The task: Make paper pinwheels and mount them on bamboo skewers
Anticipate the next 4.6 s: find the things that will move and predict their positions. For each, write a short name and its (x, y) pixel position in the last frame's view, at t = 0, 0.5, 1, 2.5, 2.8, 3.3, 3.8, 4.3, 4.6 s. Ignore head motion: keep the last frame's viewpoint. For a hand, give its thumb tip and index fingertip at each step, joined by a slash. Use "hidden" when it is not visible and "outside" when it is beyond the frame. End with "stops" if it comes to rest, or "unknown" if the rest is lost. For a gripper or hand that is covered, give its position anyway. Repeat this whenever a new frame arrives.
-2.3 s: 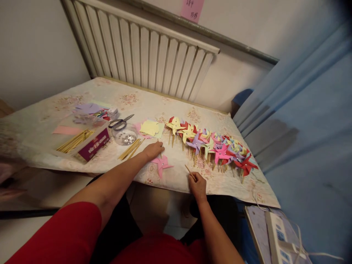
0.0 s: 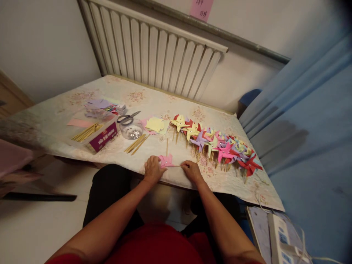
bamboo skewer: (175, 166) (173, 167) (173, 167) (174, 167) (174, 166) (177, 166) (184, 162) stops
left hand: (164, 168)/(160, 161) (166, 167)/(161, 161) (166, 166)/(161, 161) (166, 165)/(161, 161) (167, 166)/(161, 161) (163, 166)/(160, 162) (156, 153)/(158, 154) (163, 146)/(169, 149) (162, 148)/(163, 151)
right hand: (184, 166)/(180, 167) (181, 167)/(178, 168) (181, 166)/(178, 168) (182, 166)/(179, 168) (182, 167)/(180, 169) (186, 167)/(184, 169) (192, 167)/(189, 167) stops

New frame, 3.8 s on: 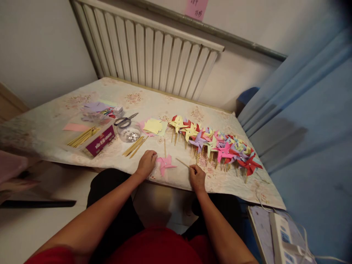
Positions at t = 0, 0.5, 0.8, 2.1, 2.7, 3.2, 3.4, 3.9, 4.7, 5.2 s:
light pink paper pinwheel on a stick: (165, 163) (165, 163) (167, 163) (167, 165) (169, 158) stops
bamboo skewer: (184, 164) (184, 163) (185, 162) (188, 161) (185, 165) (182, 166) (180, 167) (176, 165) stops
left hand: (155, 156)/(157, 156) (162, 148)/(168, 150) (161, 150)/(162, 152) (153, 158)/(153, 160) (153, 158)/(153, 159) (155, 159)/(156, 159) (156, 158)/(157, 160) (157, 159)/(157, 160) (164, 162)/(162, 156) (168, 162)/(165, 157)
right hand: (192, 168)/(189, 168) (192, 168)/(189, 167) (193, 168)/(189, 167) (195, 167)/(193, 166) (193, 169)/(191, 168) (191, 169)/(189, 170) (190, 169)/(187, 170) (185, 167)/(182, 168) (182, 168)/(180, 169) (182, 168)/(180, 170)

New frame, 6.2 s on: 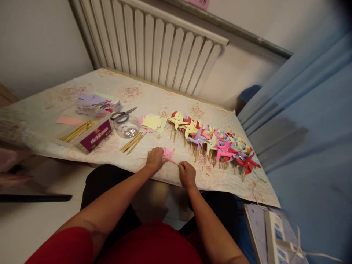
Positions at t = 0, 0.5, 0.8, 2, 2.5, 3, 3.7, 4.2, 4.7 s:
light pink paper pinwheel on a stick: (168, 154) (168, 154) (168, 154) (168, 154) (167, 155) (167, 154) (168, 132) (168, 127) (166, 124)
bamboo skewer: (174, 162) (175, 163) (175, 163) (175, 163) (182, 163) (185, 162) (183, 161) (183, 161) (180, 158)
left hand: (167, 159)/(162, 154) (167, 159)/(163, 154) (167, 158)/(163, 154) (167, 158)/(163, 154) (162, 160)/(158, 153) (147, 157)/(149, 158) (160, 153)/(159, 154) (167, 146)/(164, 146) (166, 143)/(164, 143)
right hand: (181, 165)/(178, 167) (181, 165)/(179, 167) (181, 165)/(179, 168) (181, 165)/(179, 168) (190, 168)/(187, 170) (193, 168)/(190, 168) (189, 167)/(187, 166) (188, 167)/(187, 166) (184, 163)/(183, 163)

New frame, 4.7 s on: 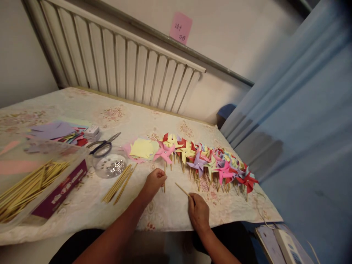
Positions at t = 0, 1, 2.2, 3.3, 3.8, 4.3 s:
bamboo skewer: (183, 191) hidden (161, 181) hidden hidden hidden
left hand: (168, 176)/(164, 176) (169, 179)/(165, 178) (154, 166)/(153, 169) (162, 174)/(161, 176) (164, 174)/(162, 176) (162, 172)/(159, 174)
right hand: (190, 196)/(188, 196) (167, 195)/(166, 195) stops

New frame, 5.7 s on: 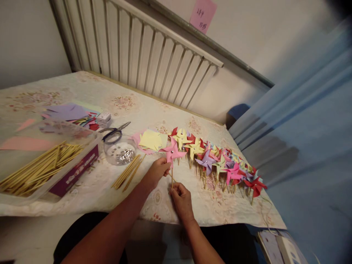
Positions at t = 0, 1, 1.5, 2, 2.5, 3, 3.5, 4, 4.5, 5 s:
right hand: (172, 190)/(170, 191) (171, 190)/(170, 191) (171, 190)/(170, 191) (171, 190)/(170, 191) (171, 190)/(170, 192) (172, 190)/(170, 191) (171, 190)/(170, 191) (181, 180)/(181, 183) (182, 163)/(183, 159) (184, 159)/(184, 161)

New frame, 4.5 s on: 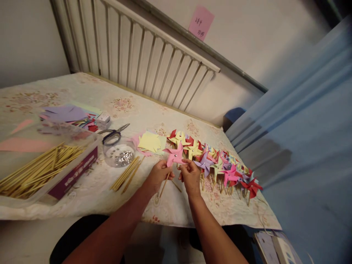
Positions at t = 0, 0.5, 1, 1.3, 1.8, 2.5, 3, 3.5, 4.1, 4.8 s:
left hand: (175, 168)/(172, 167) (176, 171)/(174, 167) (176, 170)/(173, 167) (176, 169)/(172, 167) (175, 170)/(171, 168) (170, 165)/(167, 168) (168, 165)/(166, 168) (170, 165)/(166, 169) (171, 165)/(167, 169) (173, 168)/(168, 170)
right hand: (181, 165)/(182, 161) (183, 161)/(183, 163) (184, 161)/(184, 163) (184, 165)/(185, 163) (163, 188)/(162, 189) (166, 191)/(166, 191) stops

